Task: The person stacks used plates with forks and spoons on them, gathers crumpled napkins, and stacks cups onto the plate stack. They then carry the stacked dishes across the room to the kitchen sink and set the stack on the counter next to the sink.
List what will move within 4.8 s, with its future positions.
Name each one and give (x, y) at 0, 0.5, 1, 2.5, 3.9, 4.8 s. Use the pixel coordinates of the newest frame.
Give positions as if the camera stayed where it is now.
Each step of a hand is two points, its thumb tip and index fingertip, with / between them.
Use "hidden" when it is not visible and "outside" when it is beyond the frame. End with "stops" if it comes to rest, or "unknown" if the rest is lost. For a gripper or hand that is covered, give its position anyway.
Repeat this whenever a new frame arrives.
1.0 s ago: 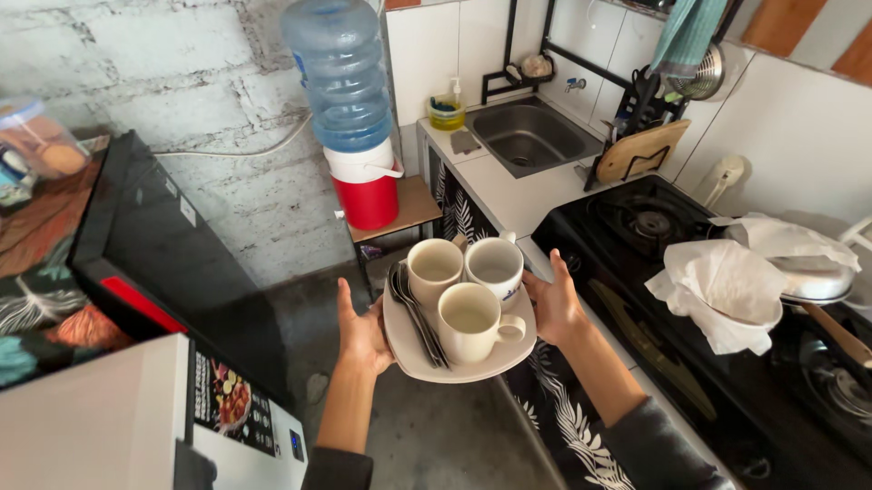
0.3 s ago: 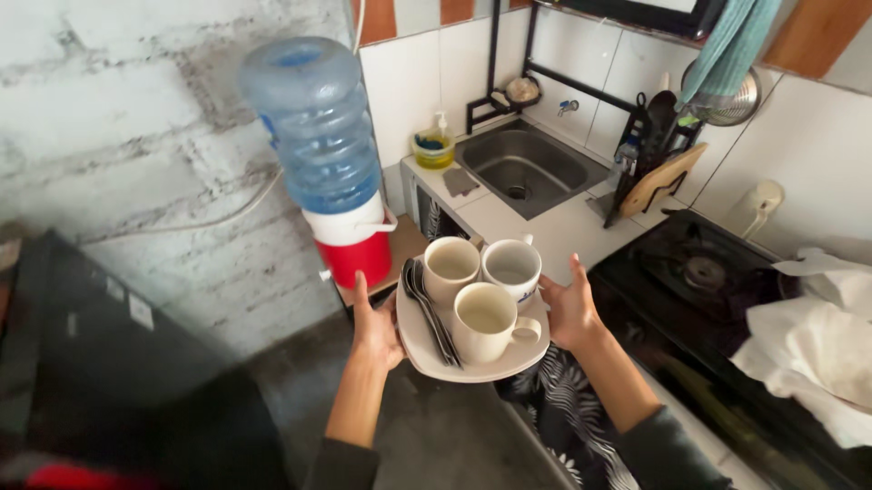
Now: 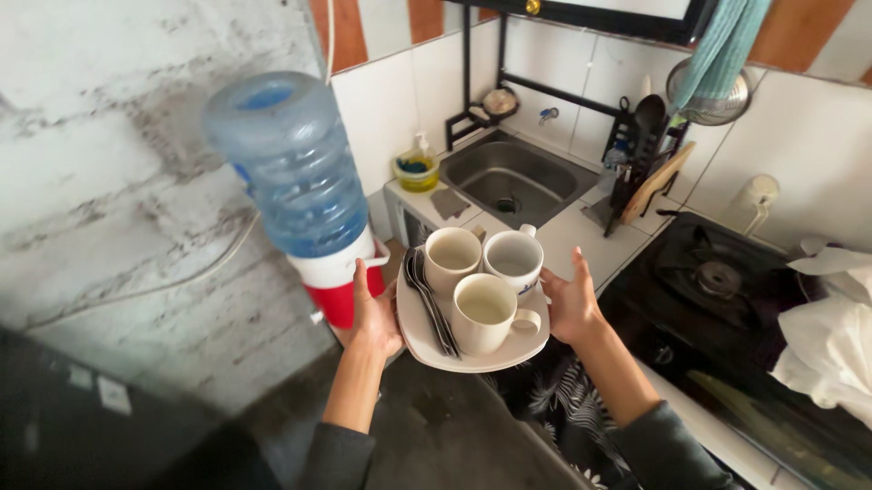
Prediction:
stack of white plates with mugs and cutlery: (473, 314) (490, 246) (528, 204) (568, 232) (562, 217) (562, 217)
cream mug: (485, 313) (494, 235) (533, 190) (563, 221) (564, 200) (564, 200)
left hand: (356, 262)/(413, 272) (403, 188)/(451, 208) (466, 145)/(498, 172) (535, 175)/(556, 202) (522, 170)/(533, 183) (493, 161)/(499, 167)
right hand: (579, 248)/(521, 263) (583, 200)/(540, 218) (618, 175)/(580, 188) (638, 240)/(616, 242) (583, 227)/(591, 232) (576, 201)/(567, 216)

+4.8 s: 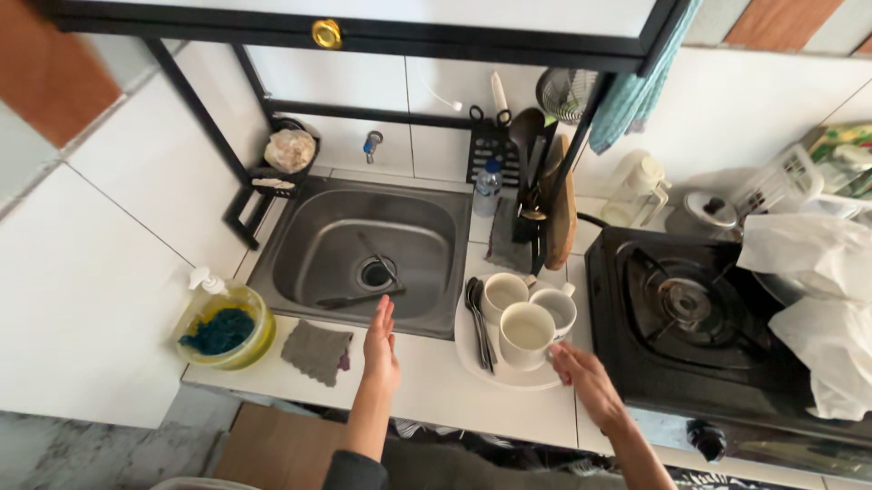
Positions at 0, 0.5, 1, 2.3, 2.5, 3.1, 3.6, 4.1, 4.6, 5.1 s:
cream mug: (526, 335) (467, 237) (441, 205) (427, 233) (450, 267) (507, 333) (510, 336) (505, 330) stops
left hand: (381, 309)/(385, 298) (351, 305)/(355, 294) (319, 304)/(324, 294) (347, 267)/(354, 258) (372, 266)/(377, 257) (413, 270)/(416, 260) (408, 271)/(410, 261) (406, 271)/(410, 263) (409, 269)/(417, 254) (425, 257)/(438, 240)
right hand: (558, 347)/(554, 369) (482, 241)/(492, 248) (435, 212)/(437, 205) (441, 241)/(450, 248) (472, 281)/(481, 293) (529, 347)/(534, 369) (531, 347)/(535, 370) (526, 340)/(530, 355) (556, 302)/(555, 296) (589, 279)/(580, 267)

